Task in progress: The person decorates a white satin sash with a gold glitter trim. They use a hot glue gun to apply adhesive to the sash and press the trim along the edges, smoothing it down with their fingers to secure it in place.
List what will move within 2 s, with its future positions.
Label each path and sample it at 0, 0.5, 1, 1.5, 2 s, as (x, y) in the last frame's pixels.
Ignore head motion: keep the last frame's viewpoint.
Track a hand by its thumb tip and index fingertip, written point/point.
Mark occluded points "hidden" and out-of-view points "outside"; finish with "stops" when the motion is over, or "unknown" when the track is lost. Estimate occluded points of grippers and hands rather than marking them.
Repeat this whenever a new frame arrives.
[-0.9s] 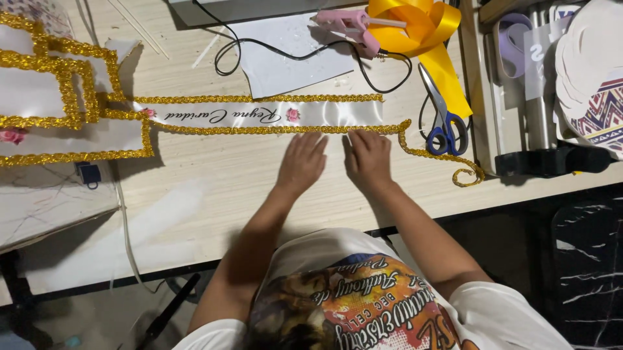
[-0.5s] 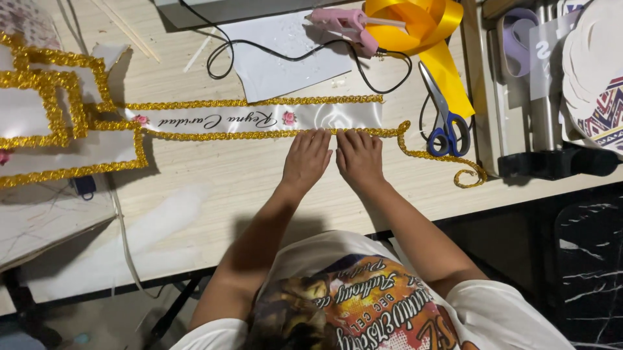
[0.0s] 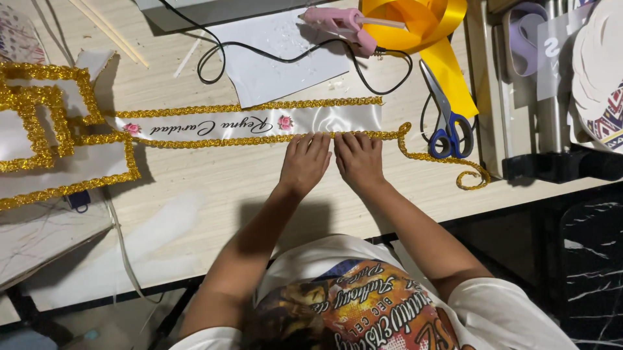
white satin sash with gold glitter trim and lettering: (234, 124) (234, 124) (231, 124) (216, 135) (214, 135)
left hand: (328, 153)/(325, 133) (318, 149)/(327, 132) (321, 122)/(323, 112) (316, 128)/(314, 125) (316, 134)/(315, 130)
right hand: (337, 152)/(336, 133) (357, 140)/(351, 135) (373, 115)/(371, 110) (368, 113)/(374, 111) (343, 131)/(342, 102)

